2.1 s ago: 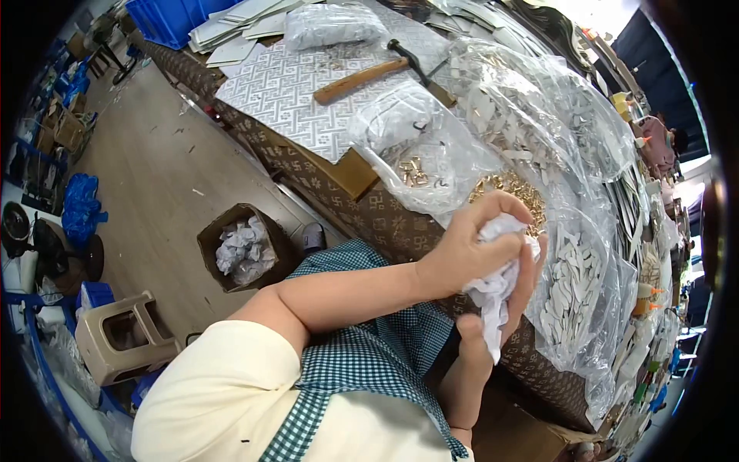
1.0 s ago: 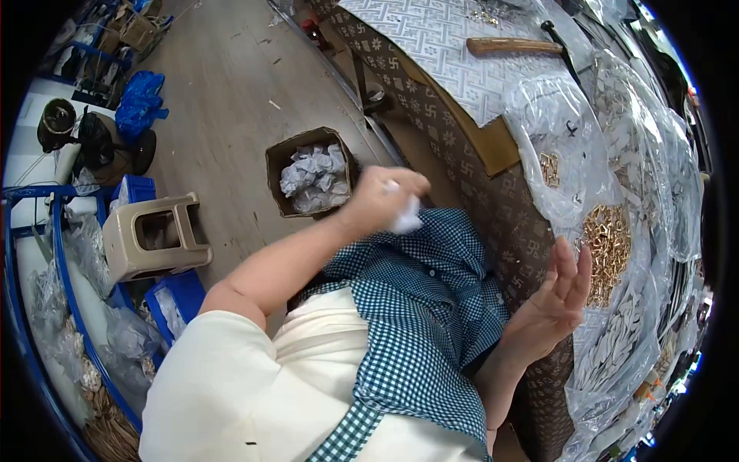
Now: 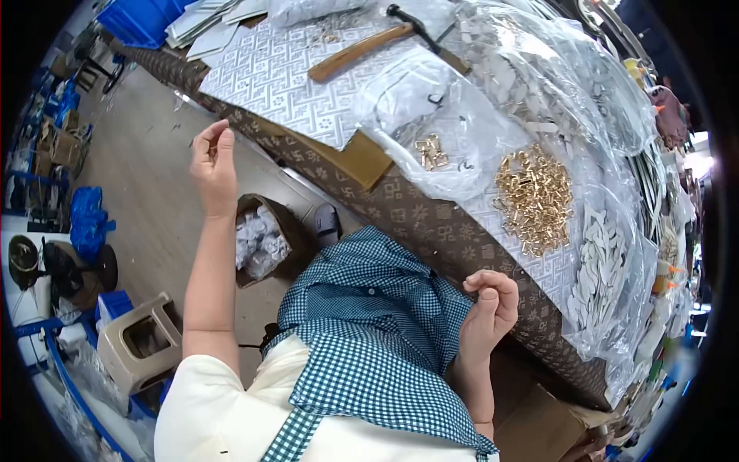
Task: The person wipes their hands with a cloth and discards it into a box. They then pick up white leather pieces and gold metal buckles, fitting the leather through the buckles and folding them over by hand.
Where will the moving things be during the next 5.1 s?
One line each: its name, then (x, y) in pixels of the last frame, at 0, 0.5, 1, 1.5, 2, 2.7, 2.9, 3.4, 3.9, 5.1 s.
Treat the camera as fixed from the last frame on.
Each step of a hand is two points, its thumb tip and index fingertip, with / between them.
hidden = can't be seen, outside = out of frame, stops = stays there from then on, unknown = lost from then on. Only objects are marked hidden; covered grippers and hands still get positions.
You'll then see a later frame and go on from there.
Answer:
gold metal buckle: hidden hidden hidden hidden (520, 134) (582, 194) (583, 191) (579, 191) (582, 208) hidden
white leather strip: hidden hidden hidden hidden hidden (597, 219) (582, 205) (591, 229) (580, 216) (580, 193)
left hand: (226, 132)/(226, 125) (428, 162)/(443, 153) (424, 157)/(427, 144) (418, 149)/(430, 143) (514, 139)/(514, 133) (582, 197)/(583, 194) (579, 193)/(582, 185) (574, 195)/(576, 186) (581, 201)/(581, 202) (554, 153)/(564, 145)
right hand: (489, 288)/(483, 279) (504, 305)/(498, 300) (519, 303)/(517, 297) (585, 287)/(589, 284) (587, 282)/(590, 282) (604, 222)/(600, 210) (588, 209)/(583, 202) (600, 223)/(588, 205) (586, 218)/(584, 202) (582, 201)/(582, 195)

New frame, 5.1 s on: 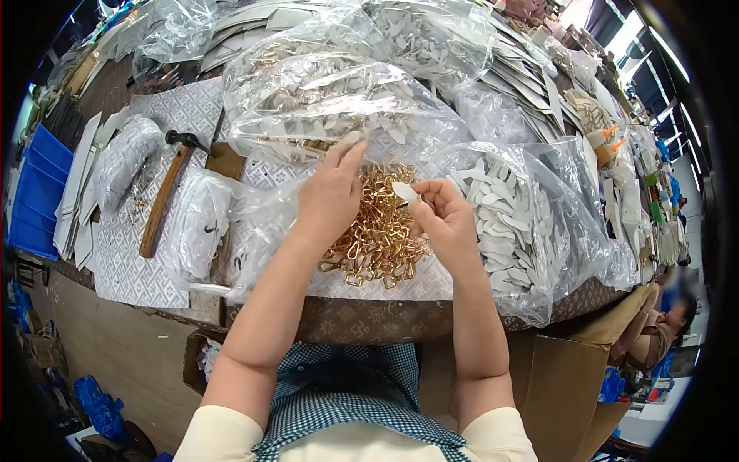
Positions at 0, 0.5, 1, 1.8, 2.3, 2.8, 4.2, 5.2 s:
gold metal buckle: hidden hidden hidden (407, 218) (411, 233) (410, 234) hidden hidden
white leather strip: hidden hidden hidden (415, 223) (424, 243) (420, 241) hidden hidden
left hand: (354, 174)/(362, 154) (373, 201)/(378, 184) (407, 234)/(403, 222) (396, 206)/(400, 211) (406, 222)/(402, 227) (396, 218)/(394, 228) (377, 222)/(369, 208) (377, 200)/(379, 189)
right hand: (413, 201)/(412, 191) (411, 158)/(416, 127) (498, 246)/(500, 235) (419, 230)/(423, 218) (408, 244)/(414, 219) (409, 236)/(414, 225) (492, 189)/(491, 188) (494, 249)/(503, 241)

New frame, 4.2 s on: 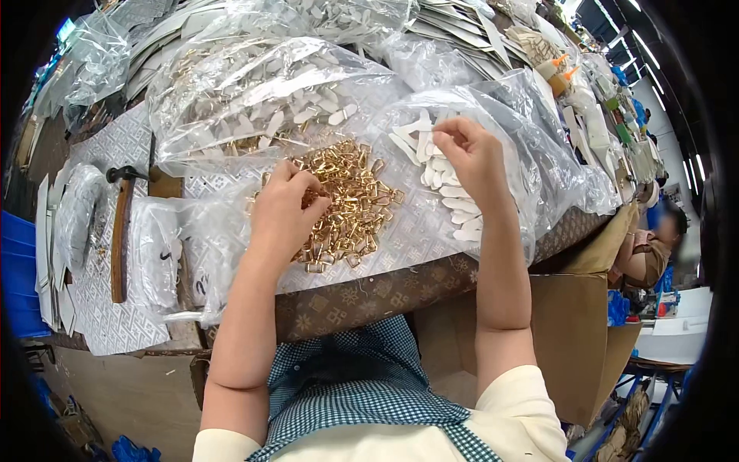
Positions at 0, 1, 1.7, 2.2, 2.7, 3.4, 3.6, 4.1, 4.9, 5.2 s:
gold metal buckle: hidden (317, 172) (331, 179) (347, 190) (357, 216) (351, 190) hidden hidden hidden hidden
white leather strip: hidden hidden (460, 211) (357, 195) (377, 221) (354, 193) (339, 116) hidden hidden hidden
left hand: (323, 201)/(312, 189) (315, 179)/(315, 166) (332, 185)/(331, 175) (342, 193)/(350, 182) (352, 213)/(349, 218) (326, 183)/(331, 190) (312, 167)/(312, 163) (330, 185)/(327, 179) (348, 211)/(344, 198) (349, 207)/(345, 199)
right hand: (438, 137)/(438, 136) (458, 200)/(466, 189) (442, 203)/(448, 199) (362, 198)/(364, 175) (356, 226)/(359, 206) (350, 195)/(350, 183) (344, 125)/(346, 111) (459, 155)/(460, 140) (407, 189)/(401, 184) (397, 200)/(391, 197)

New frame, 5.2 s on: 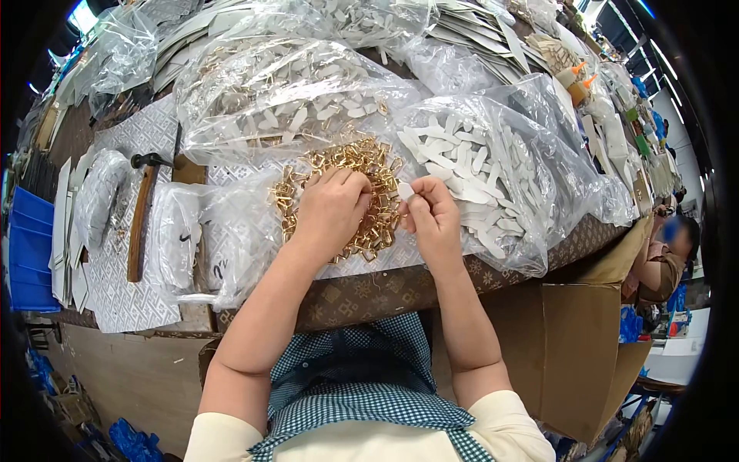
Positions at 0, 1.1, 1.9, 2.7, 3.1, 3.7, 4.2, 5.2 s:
gold metal buckle: hidden (383, 202) (374, 189) hidden hidden hidden hidden hidden
white leather strip: (406, 192) (395, 205) (378, 190) hidden hidden hidden hidden hidden
gold metal buckle: hidden hidden hidden hidden (368, 178) (385, 186) (386, 200) hidden
white leather strip: hidden hidden hidden hidden (422, 177) (397, 194) (403, 208) hidden
left hand: (366, 201)/(363, 193) (377, 206)/(372, 202) (349, 181)/(354, 187) (374, 185)/(367, 178) (375, 182)/(366, 171) (378, 183)/(378, 180) (385, 193)/(377, 200) (360, 181)/(357, 168)
right hand: (413, 196)/(408, 193) (385, 210)/(389, 195) (367, 196)/(377, 185) (443, 177)/(440, 164) (414, 187)/(418, 173) (389, 201)/(395, 190) (380, 210)/(386, 192) (412, 124)/(417, 105)

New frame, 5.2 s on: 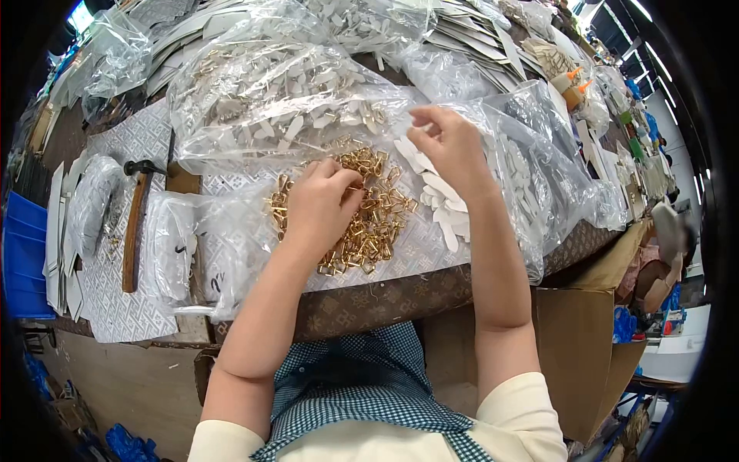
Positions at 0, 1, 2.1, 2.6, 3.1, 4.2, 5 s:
gold metal buckle: hidden (372, 185) (381, 205) (384, 202) hidden hidden hidden
white leather strip: hidden (378, 192) (394, 217) (388, 204) hidden hidden hidden
left hand: (358, 192)/(354, 179) (357, 188)/(371, 172) (375, 197)/(374, 207) (364, 188)/(365, 198) (348, 177)/(342, 170) (382, 198)/(386, 196) (372, 196)/(370, 206)
right hand: (410, 134)/(416, 115) (385, 199)/(387, 199) (372, 214)/(381, 191) (374, 212)/(379, 201) (376, 123)/(384, 99) (400, 199)/(398, 194) (377, 215)/(384, 201)

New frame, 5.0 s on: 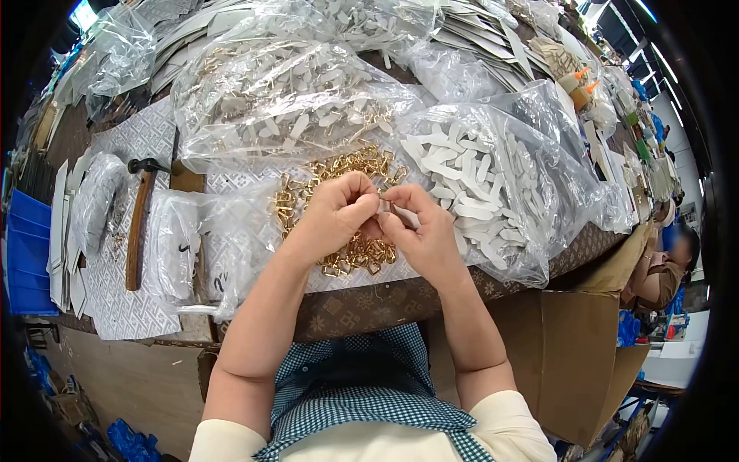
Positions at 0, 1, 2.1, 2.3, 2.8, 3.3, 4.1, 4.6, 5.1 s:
gold metal buckle: hidden hidden (388, 191) (389, 207) (389, 209) (350, 163) hidden hidden hidden
white leather strip: hidden hidden (393, 198) (404, 213) (401, 216) (362, 166) hidden hidden hidden
gold metal buckle: hidden hidden hidden hidden hidden hidden hidden (341, 158) (362, 179)
left hand: (378, 197)/(376, 207) (366, 181)/(363, 165) (379, 181)/(382, 186) (386, 195)/(385, 201) (377, 194)/(375, 204) (327, 154)/(333, 164) (350, 192)/(343, 184) (337, 158)/(337, 161) (349, 173)/(356, 164)
right hand: (383, 216)/(390, 202) (453, 168)/(454, 159) (397, 203)/(394, 179) (389, 217)/(391, 195) (383, 214)/(392, 201) (348, 169)/(354, 154) (438, 177)/(443, 172) (384, 192)/(382, 190) (384, 195)/(379, 196)

